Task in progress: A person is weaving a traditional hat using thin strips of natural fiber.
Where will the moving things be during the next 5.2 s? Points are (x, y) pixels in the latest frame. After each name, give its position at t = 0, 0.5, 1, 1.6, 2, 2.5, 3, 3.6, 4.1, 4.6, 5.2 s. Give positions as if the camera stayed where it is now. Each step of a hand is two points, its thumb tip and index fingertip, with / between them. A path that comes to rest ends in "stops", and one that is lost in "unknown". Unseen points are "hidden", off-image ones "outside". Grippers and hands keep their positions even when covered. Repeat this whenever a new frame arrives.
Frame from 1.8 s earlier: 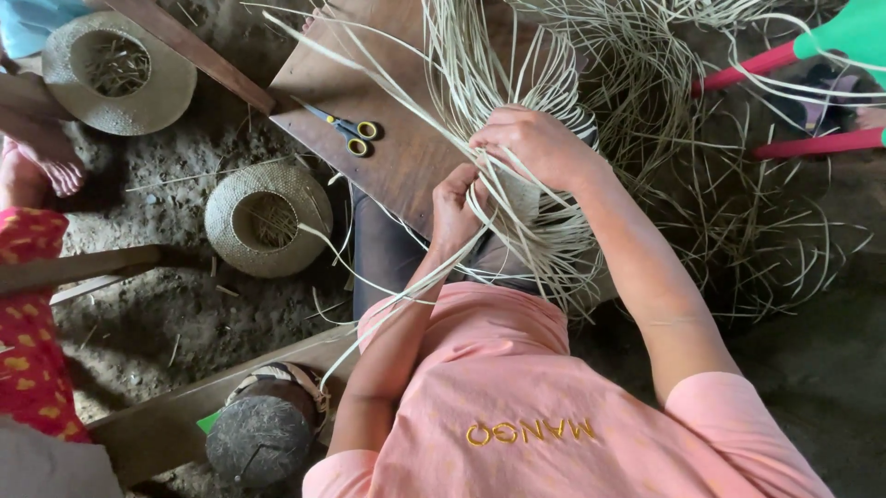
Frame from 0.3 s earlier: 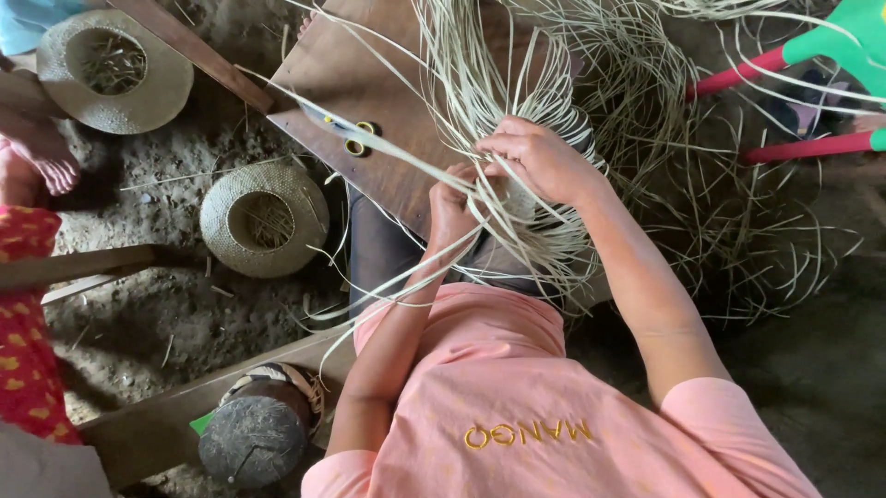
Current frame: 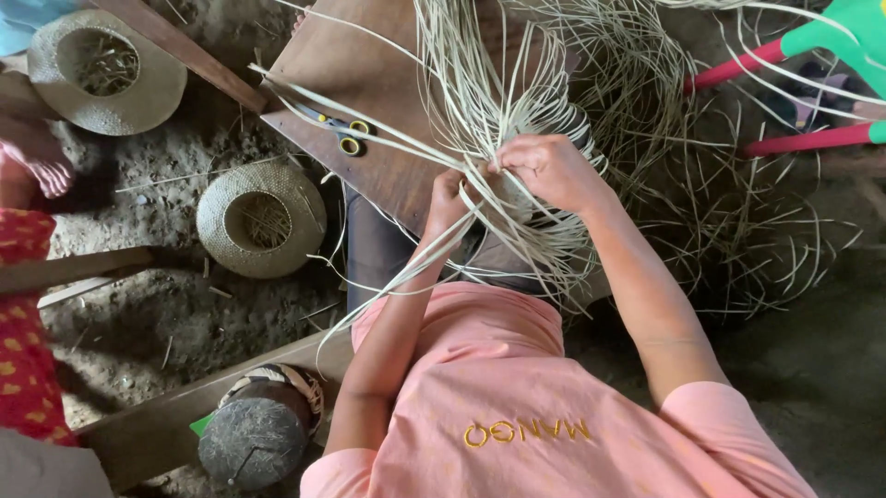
partly woven straw hat with loose fiber strips: (509, 191) (516, 191) (515, 188) (511, 157) (515, 154) (507, 164) (525, 145) (538, 150) (526, 168) (516, 151) (522, 158)
left hand: (488, 168)/(493, 176) (499, 181)/(501, 174) (493, 178)/(492, 170) (487, 157)/(485, 161) (389, 110)/(407, 104) (297, 55)/(326, 100) (500, 130)/(493, 134) (516, 143)/(503, 131) (489, 159)/(486, 178) (468, 188)/(471, 193) (493, 187)/(498, 189)
right hand: (503, 170)/(505, 176) (498, 155)/(492, 159) (485, 156)/(493, 157) (477, 184)/(488, 154) (509, 222)/(520, 210) (638, 291)/(615, 307) (519, 126)/(495, 121) (510, 138)/(521, 140) (444, 269)/(443, 262) (514, 182)/(516, 183) (506, 163)/(484, 181)

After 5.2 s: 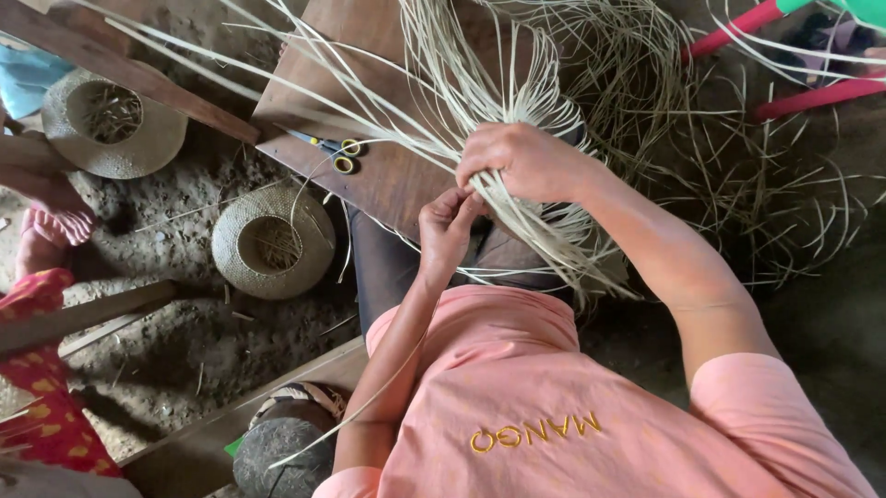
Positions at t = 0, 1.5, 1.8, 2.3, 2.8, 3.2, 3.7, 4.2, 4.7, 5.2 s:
partly woven straw hat with loose fiber strips: (504, 160) (510, 160) (512, 158) (511, 163) (508, 170) (504, 179) (504, 187) (506, 185) (505, 183) (512, 177)
left hand: (480, 192)/(485, 193) (473, 187)/(470, 194) (470, 190)/(472, 187) (468, 179)/(478, 183) (477, 181)/(484, 181) (477, 182)/(481, 185) (470, 176)/(475, 179) (477, 176)/(481, 176) (485, 175)/(485, 168) (475, 170)/(480, 171)
right hand: (489, 168)/(467, 188) (490, 200)/(490, 194) (479, 178)/(483, 179) (483, 186)/(487, 187) (471, 176)/(475, 174) (472, 157)/(466, 177) (484, 161)/(478, 180) (475, 176)/(482, 176) (483, 159)/(484, 162) (495, 166)/(492, 169)

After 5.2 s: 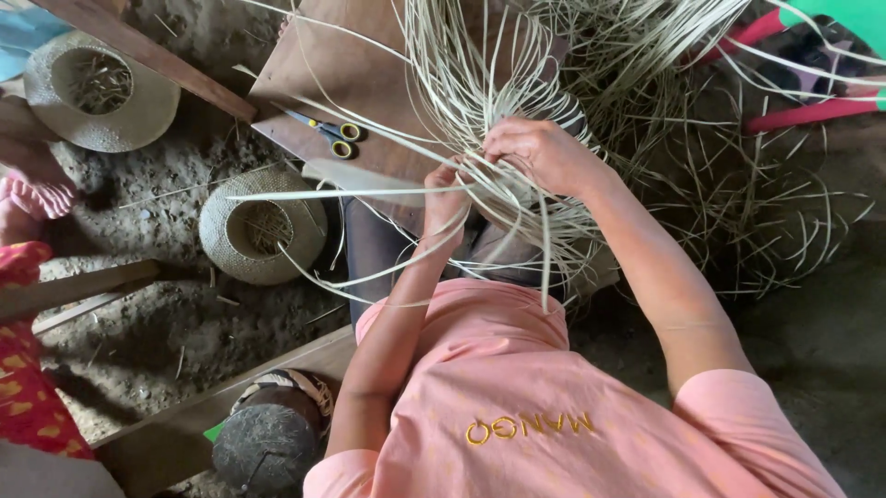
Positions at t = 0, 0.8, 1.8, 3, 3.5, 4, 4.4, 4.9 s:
partly woven straw hat with loose fiber strips: (512, 170) (515, 148) (526, 184) (531, 147) (514, 155) (527, 139) (526, 110) (513, 125)
left hand: (475, 161)/(480, 163) (488, 160)/(488, 163) (512, 184)/(511, 187) (448, 95)/(439, 95) (356, 50)/(391, 97) (499, 125)/(518, 119) (504, 128)/(510, 125) (498, 135)/(497, 136)
right hand: (496, 158)/(493, 161) (502, 170)/(500, 159) (501, 154)/(505, 158) (540, 245)/(532, 231) (642, 270)/(633, 285) (496, 218)/(550, 143) (512, 189)/(550, 121) (511, 223)/(526, 168)

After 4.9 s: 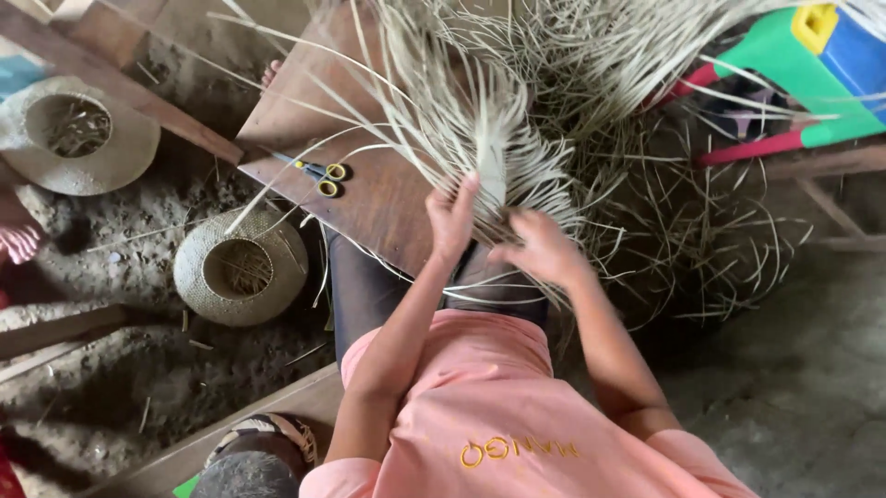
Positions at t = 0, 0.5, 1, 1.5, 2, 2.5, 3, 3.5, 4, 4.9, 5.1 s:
partly woven straw hat with loose fiber strips: (490, 163) (491, 176) (490, 178) (502, 189) (491, 170) (489, 175) (494, 176) (487, 181) (482, 187) (485, 178) (482, 177)
left hand: (477, 172)/(476, 173) (512, 213)/(511, 212) (488, 194)/(488, 192) (508, 207)/(503, 202) (492, 195)/(485, 196) (497, 194)/(484, 187) (505, 194)/(491, 196) (481, 173)/(484, 187) (493, 196)/(481, 214) (462, 210)/(463, 235) (465, 213)/(468, 225)
right hand: (492, 253)/(503, 202) (358, 146)/(342, 149) (499, 100)/(485, 99) (372, 209)/(362, 140) (492, 180)/(490, 175) (488, 187)/(488, 189) (489, 193)/(496, 200) (413, 313)/(405, 306) (405, 142)/(399, 151) (495, 199)/(526, 222) (486, 206)/(498, 215)

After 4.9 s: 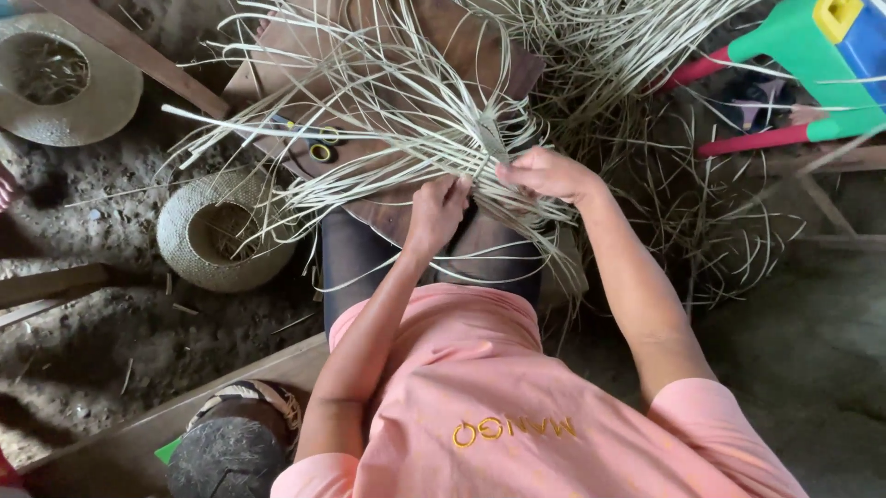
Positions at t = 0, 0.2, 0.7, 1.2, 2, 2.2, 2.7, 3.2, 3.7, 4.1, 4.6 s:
partly woven straw hat with loose fiber strips: (489, 144) (486, 142) (482, 144) (485, 143) (477, 138) (479, 141) (477, 139) stops
left hand: (463, 177)/(462, 204) (465, 180)/(468, 194) (460, 181)/(464, 181) (459, 183)/(464, 179) (456, 182)/(462, 176) (447, 182)/(449, 175) (455, 176)/(458, 178) stops
right hand: (498, 167)/(529, 194) (488, 174)/(500, 184) (495, 157)/(490, 168) (493, 143)/(475, 151) (462, 177)/(463, 180) (473, 177)/(474, 180) (470, 175)/(471, 179) (447, 167)/(454, 168) (460, 165)/(461, 171) (460, 166)/(463, 170) (460, 153)/(454, 165)

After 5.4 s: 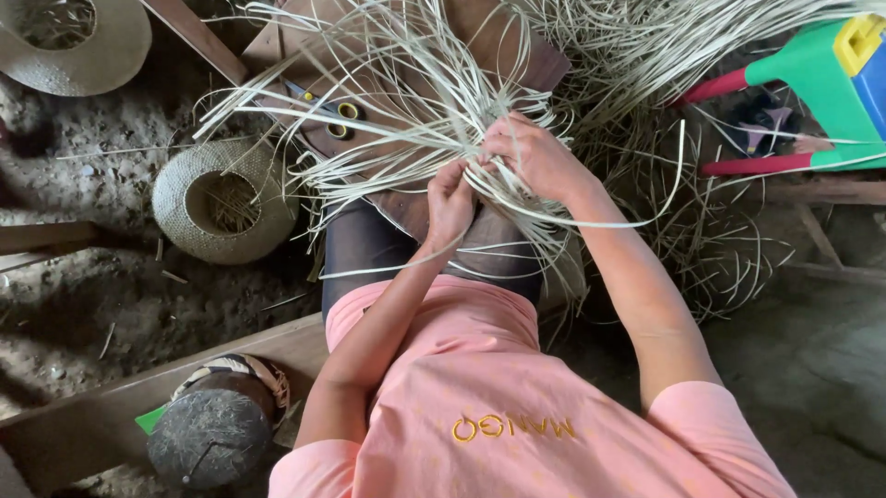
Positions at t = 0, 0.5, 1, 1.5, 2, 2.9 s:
partly woven straw hat with loose fiber strips: (501, 131) (498, 135) (494, 141) (495, 140) (490, 148) (503, 152)
left hand: (479, 167)/(483, 165) (484, 171)/(483, 164) (488, 167)/(487, 172) (488, 166)/(489, 173) (470, 167)/(476, 174) (488, 151)/(483, 153)
right hand: (499, 152)/(485, 162) (482, 152)/(478, 155) (488, 153)/(471, 154) (488, 159)/(481, 166) (473, 154)/(468, 157) (488, 193)/(490, 145)

